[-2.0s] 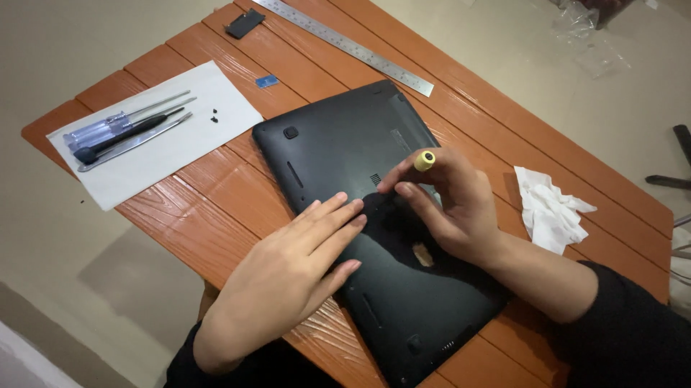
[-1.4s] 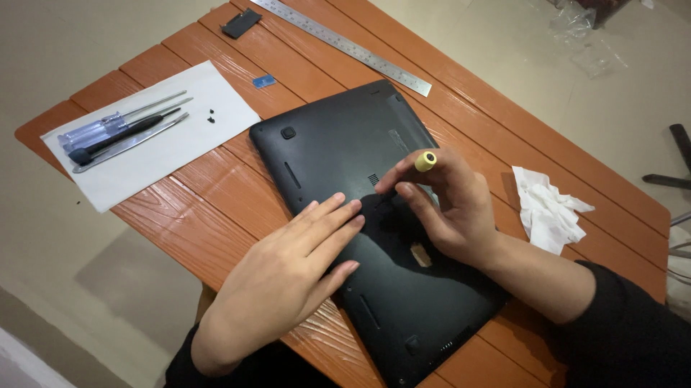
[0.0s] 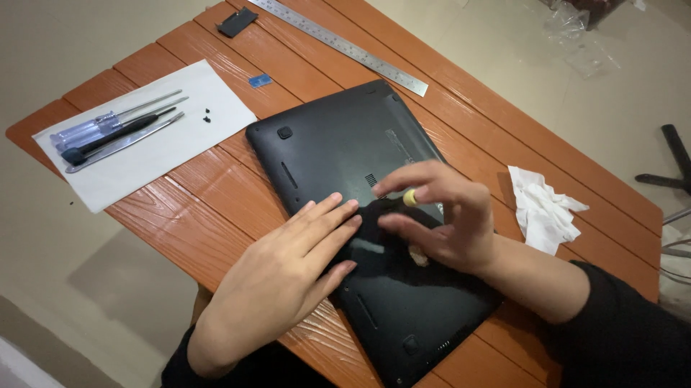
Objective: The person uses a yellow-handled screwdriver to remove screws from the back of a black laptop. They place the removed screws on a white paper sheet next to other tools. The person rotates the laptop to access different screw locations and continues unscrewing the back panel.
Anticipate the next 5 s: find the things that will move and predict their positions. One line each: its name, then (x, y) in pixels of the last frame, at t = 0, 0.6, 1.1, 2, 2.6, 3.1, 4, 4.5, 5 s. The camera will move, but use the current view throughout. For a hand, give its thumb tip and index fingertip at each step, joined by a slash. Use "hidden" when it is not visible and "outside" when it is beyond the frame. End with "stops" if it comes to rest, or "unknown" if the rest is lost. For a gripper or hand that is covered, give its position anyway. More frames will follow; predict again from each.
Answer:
black screwdriver with yellow end: (399, 200) (403, 189) (396, 191) (397, 191) (393, 190) (390, 194) (395, 194) (409, 190) (412, 186)
left hand: (354, 265)/(358, 221) (354, 265)/(358, 220) (354, 265)/(358, 221) (354, 266)/(358, 220) (353, 266)/(357, 221) (353, 267)/(356, 221) (355, 236)/(371, 198) (404, 212)/(417, 209) (401, 208)/(393, 199)
right hand: (386, 219)/(421, 195) (389, 205)/(422, 177) (402, 200)/(423, 164) (399, 203)/(422, 174) (389, 209)/(408, 178) (380, 207)/(404, 180) (403, 203)/(413, 186) (425, 192)/(421, 182) (401, 206)/(402, 156)

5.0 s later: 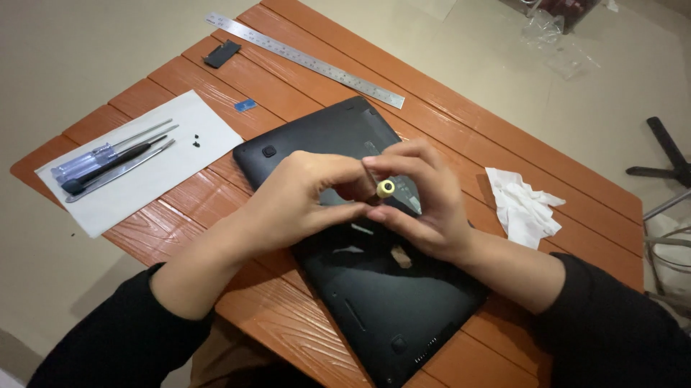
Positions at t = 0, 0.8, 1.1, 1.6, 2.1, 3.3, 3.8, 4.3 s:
right hand: (375, 210)/(372, 164) (373, 206)/(370, 199) (370, 199)/(368, 181) (362, 211)/(364, 192) (366, 207)/(376, 177) (365, 202)/(373, 184) stops

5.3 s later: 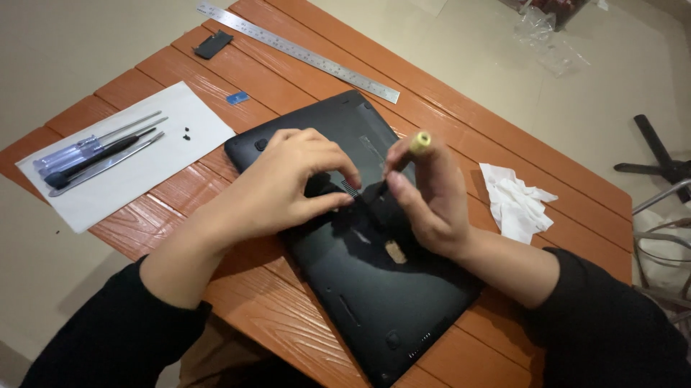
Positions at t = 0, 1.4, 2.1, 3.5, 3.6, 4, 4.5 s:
black laptop: (354, 227) (354, 227) (354, 227) (354, 227) (364, 224) (348, 211) (341, 202)
black screwdriver with yellow end: (404, 162) (397, 153) (389, 156) (393, 162) (396, 167) (513, 160) (518, 272)
left hand: (355, 206)/(354, 196) (310, 162)/(300, 159) (170, 121)/(173, 138) (421, 372)/(412, 318) (412, 371)/(407, 314) (320, 353)/(341, 300) (273, 325)/(305, 282)
right hand: (395, 177)/(394, 162) (388, 165)/(394, 149) (380, 170)/(386, 153) (385, 174)/(389, 161) (387, 180)/(390, 168) (498, 166)/(512, 146) (507, 282)/(514, 272)

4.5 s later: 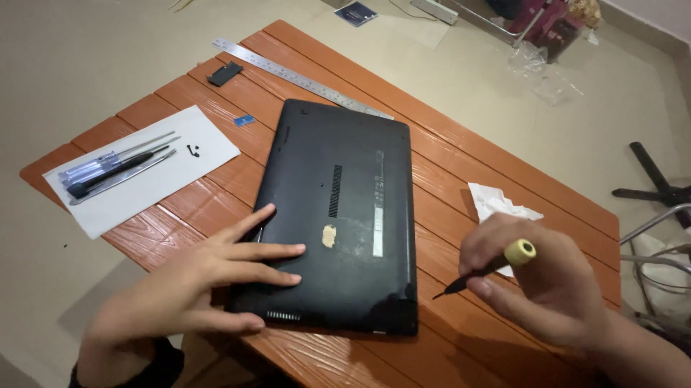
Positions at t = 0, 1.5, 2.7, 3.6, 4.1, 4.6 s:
black screwdriver with yellow end: (484, 271) (468, 337) (445, 324) stops
left hand: (264, 326)/(295, 285) (398, 371)/(392, 324) (415, 320)/(426, 330) (411, 332)/(417, 328) (426, 331)/(432, 333) (436, 323)/(443, 324)
right hand: (475, 280)/(480, 270) (447, 338)/(449, 337) (453, 336)/(451, 333) (458, 342)/(443, 335) (474, 334)/(437, 332) (470, 332)/(447, 337)

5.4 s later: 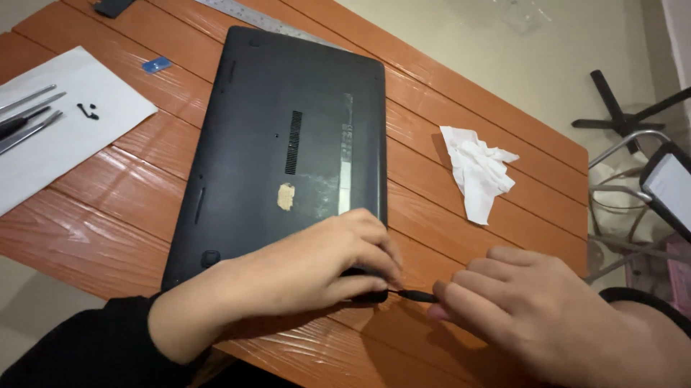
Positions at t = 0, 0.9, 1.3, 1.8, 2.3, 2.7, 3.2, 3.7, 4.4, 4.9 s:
black screwdriver with yellow end: (428, 297) (426, 285) (417, 294) (395, 293) (370, 293) (377, 299) (385, 306) hidden hidden (438, 299)
left hand: (392, 290)/(396, 293) (372, 322)/(388, 292) (339, 344)/(360, 302) (305, 341)/(341, 295) (303, 355)/(340, 299) (303, 360)/(342, 299) (304, 374)/(342, 301) (313, 381)/(342, 304) (303, 368)/(340, 299) (311, 385)/(338, 304)
right hand: (433, 314)/(463, 311) (456, 293)/(446, 291) (451, 310)/(443, 307) (377, 309)/(400, 334) (377, 294)/(381, 325) (380, 309)/(393, 317) (401, 331)/(391, 316) (366, 306)/(385, 295) (403, 319)/(396, 326) (392, 308)/(394, 312)

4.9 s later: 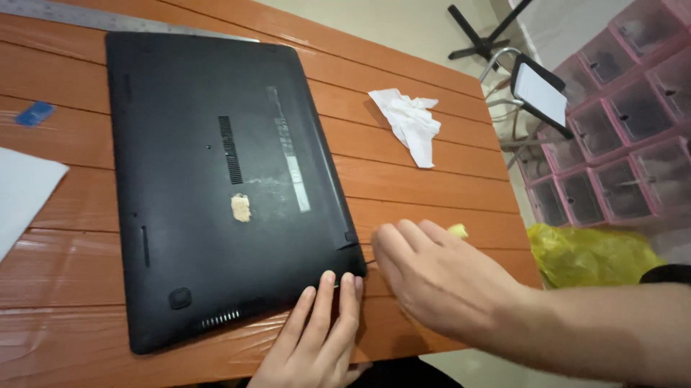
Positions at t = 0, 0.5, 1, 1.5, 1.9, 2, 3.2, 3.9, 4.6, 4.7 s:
black screwdriver with yellow end: (432, 240) (377, 259) (391, 254) (413, 254) (401, 244) (391, 244) (418, 252) (413, 252) stops
left hand: (368, 355)/(358, 281) (353, 319)/(361, 278) (352, 314)/(360, 277) (352, 319)/(359, 281) (351, 314)/(360, 282) (349, 316)/(358, 281) (364, 325)/(349, 277) (362, 327)/(349, 276) (352, 319)/(349, 277) (354, 318)/(349, 277)
right hand: (401, 263)/(401, 266) (416, 263)/(407, 264) (415, 281)/(397, 269) (430, 289)/(391, 281) (409, 252)/(392, 235) (416, 250)/(392, 240) (436, 257)/(454, 241) (419, 261)/(443, 242) (427, 264)/(452, 249) (427, 264)/(453, 248)

